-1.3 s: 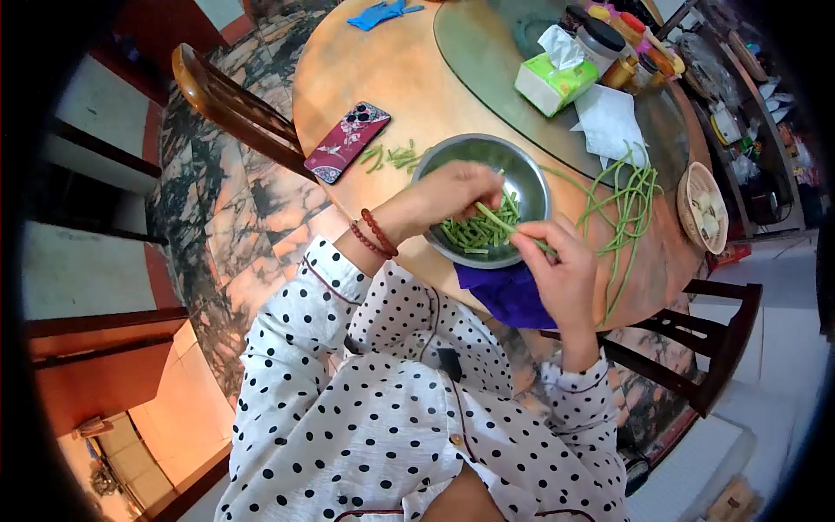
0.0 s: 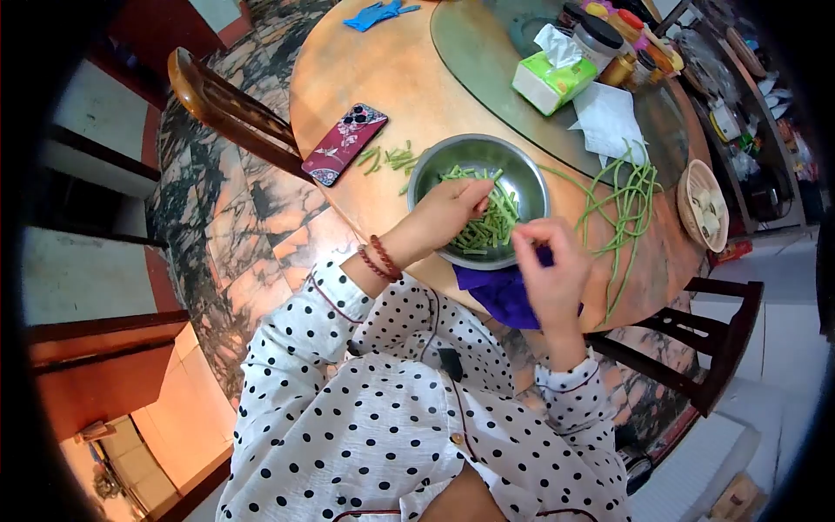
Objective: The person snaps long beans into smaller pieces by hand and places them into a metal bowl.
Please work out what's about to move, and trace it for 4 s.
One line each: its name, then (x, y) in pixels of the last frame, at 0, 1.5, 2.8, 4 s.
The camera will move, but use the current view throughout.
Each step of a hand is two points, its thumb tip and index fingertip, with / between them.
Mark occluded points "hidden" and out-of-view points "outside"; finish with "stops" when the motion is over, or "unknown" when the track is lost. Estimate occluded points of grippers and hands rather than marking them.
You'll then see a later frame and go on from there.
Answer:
long green bean: (519, 227) (509, 207) hidden hidden
long green bean: hidden hidden (619, 263) (594, 239)
left hand: (489, 184)/(479, 217) (504, 216)/(505, 205) (515, 229)/(513, 226) (478, 235)/(469, 265)
right hand: (517, 237)/(526, 230) (508, 212)/(512, 203) (619, 253)/(618, 254) (618, 230)/(612, 234)

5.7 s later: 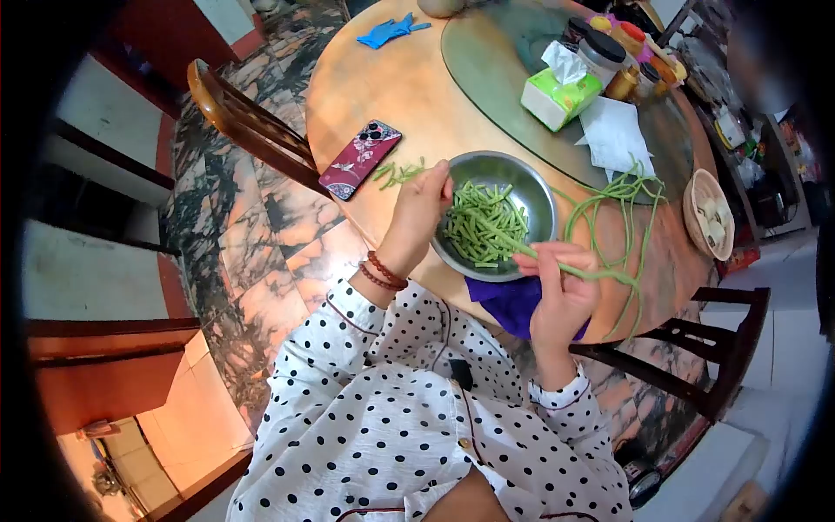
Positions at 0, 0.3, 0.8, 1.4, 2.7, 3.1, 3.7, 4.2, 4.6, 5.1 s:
long green bean: (564, 268) (559, 247) (556, 236) (568, 237) (545, 278) (572, 244) (545, 304) (576, 244) (527, 292) (562, 261)
left hand: (444, 161)/(447, 197) (475, 188)/(485, 210) (486, 199)/(485, 227) (499, 219)/(494, 241) (481, 154)/(474, 188) (522, 219)/(493, 250) (490, 159)/(480, 193) (517, 204)/(498, 242) (499, 181)/(492, 213) (516, 208)/(504, 239)
right hand: (547, 252)/(555, 257) (560, 237)/(561, 243) (559, 226)/(559, 232) (566, 228)/(567, 233) (525, 267)/(535, 268) (555, 234)/(557, 238) (512, 274)/(522, 272) (544, 223)/(542, 214) (500, 258)/(513, 255) (518, 225)/(525, 224)

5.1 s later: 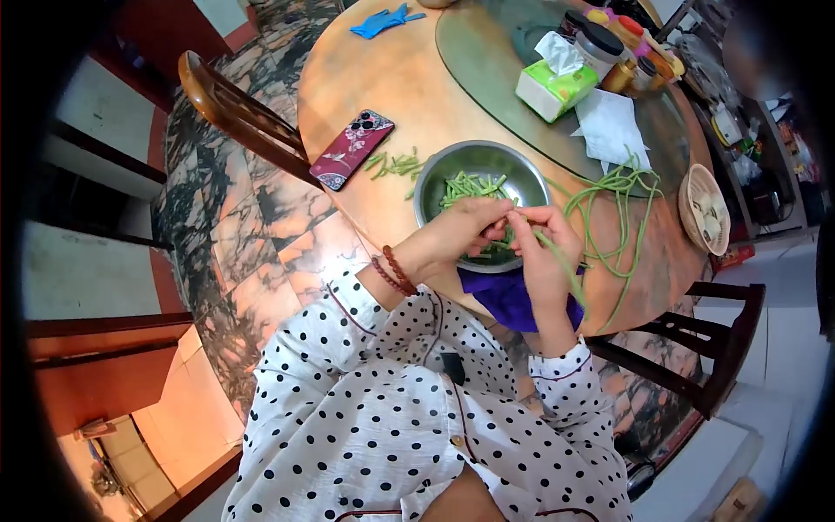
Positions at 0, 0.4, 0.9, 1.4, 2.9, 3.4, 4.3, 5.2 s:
long green bean: (556, 253) (562, 258) (570, 231) (575, 197) (552, 227) (504, 256) (513, 215) (508, 210)
left hand: (509, 198)/(496, 230) (492, 189)/(485, 188) (521, 203)/(522, 235) (508, 193)/(495, 224) (506, 195)/(498, 225) (499, 181)/(493, 212) (502, 200)/(499, 210) (498, 213)/(493, 206)
right hand: (511, 216)/(518, 215) (517, 204)/(518, 189) (559, 184)/(508, 179) (568, 210)/(566, 202) (531, 220)/(526, 213) (492, 246)/(500, 240) (512, 220)/(518, 217) (511, 219)/(517, 218)

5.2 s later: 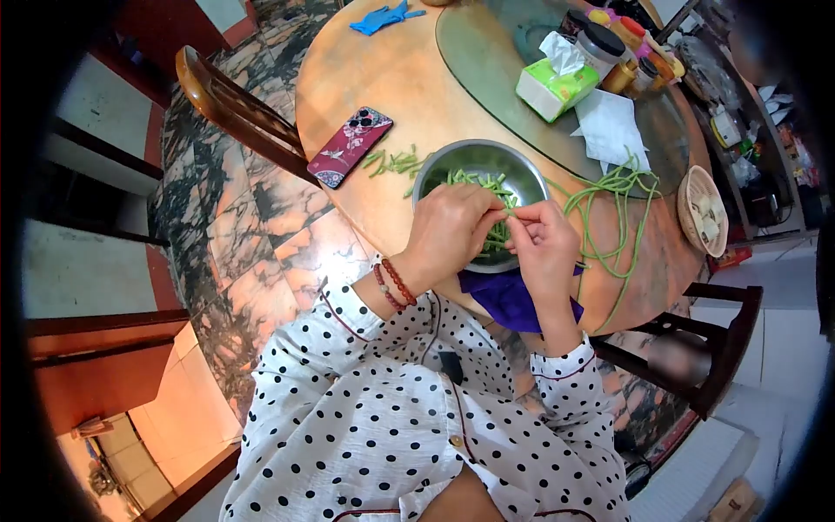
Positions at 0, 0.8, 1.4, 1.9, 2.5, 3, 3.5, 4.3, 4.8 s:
long green bean: hidden hidden hidden hidden (628, 195) (688, 194) (534, 238) (509, 233) (514, 233)
left hand: (498, 214)/(493, 207) (438, 162)/(448, 165) (419, 170)/(417, 155) (427, 187)/(423, 162) (430, 189)/(422, 164) (430, 175)/(426, 160) (499, 216)/(504, 204) (455, 200)/(458, 210) (411, 155)/(405, 156)
right hand: (511, 219)/(517, 219) (526, 207)/(525, 190) (646, 259)/(648, 260) (645, 258)/(650, 255) (619, 212)/(623, 209) (699, 184)/(688, 181) (532, 247)/(518, 249) (520, 244)/(523, 246) (513, 237)/(515, 237)

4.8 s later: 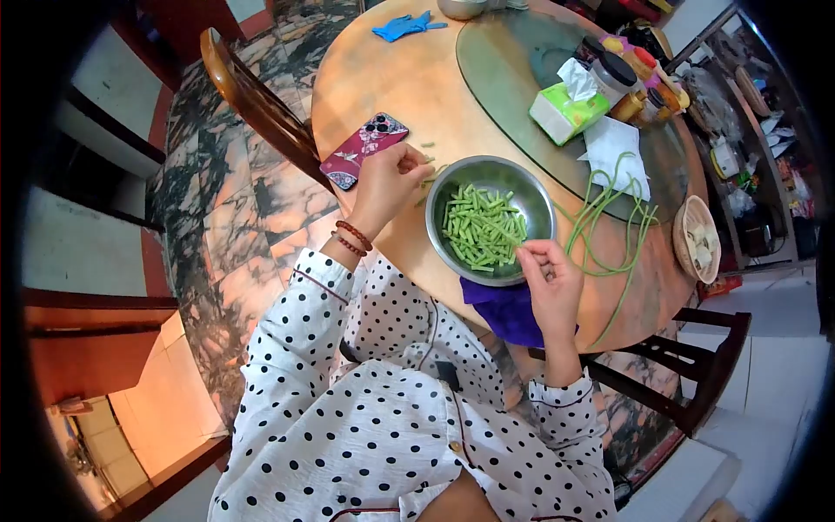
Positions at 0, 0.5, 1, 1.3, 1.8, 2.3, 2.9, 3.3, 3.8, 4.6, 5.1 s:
long green bean: (522, 248) (537, 239) (522, 260) (532, 250) (519, 258) (502, 261) (505, 254) (531, 249) (513, 244) (524, 238) (523, 240)
left hand: (427, 164)/(421, 165) (497, 221)/(476, 219) (431, 146)/(437, 168) (504, 222)/(491, 251) (499, 190)/(486, 220) (473, 162)/(466, 194) (499, 196)/(481, 222) (518, 234)/(497, 263) (510, 205)/(500, 228) (513, 225)/(508, 244) (512, 221)/(508, 241)
right hand: (521, 252)/(523, 252) (538, 244)/(543, 240) (527, 264)/(528, 262) (533, 255)/(535, 249) (521, 263)/(526, 262) (508, 271)/(517, 271) (508, 263)/(518, 264) (525, 250)/(531, 247) (522, 255)/(530, 252) (531, 241)/(536, 239) (529, 245)/(535, 245)

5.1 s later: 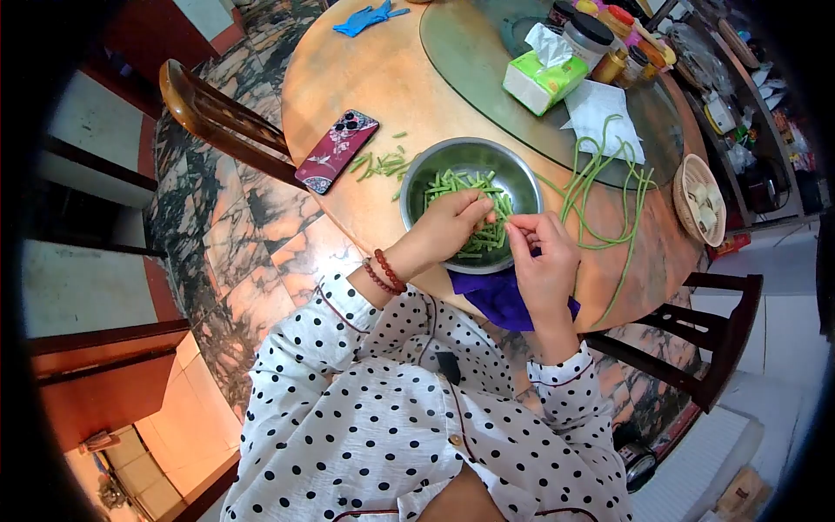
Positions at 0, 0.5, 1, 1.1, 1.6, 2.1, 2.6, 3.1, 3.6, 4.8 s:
long green bean: hidden hidden (650, 168) (650, 168) (629, 152) (623, 153) (627, 174) (564, 195) (548, 198) (532, 203)
left hand: (491, 202)/(489, 223) (481, 209)/(479, 197) (484, 208)/(484, 200) (444, 175)/(443, 170) (399, 169)/(394, 166) (410, 170)/(405, 167) (481, 188)/(485, 180) (528, 242)/(529, 245) (498, 229)/(501, 237) (485, 213)/(481, 218)
right hand: (510, 225)/(516, 224) (517, 228)/(518, 223) (530, 231)/(536, 220) (563, 220)/(566, 214) (646, 175)/(648, 175) (646, 150)/(647, 153) (656, 162)/(648, 159) (575, 196)/(572, 197) (561, 197)/(558, 193) (525, 204)/(520, 196)

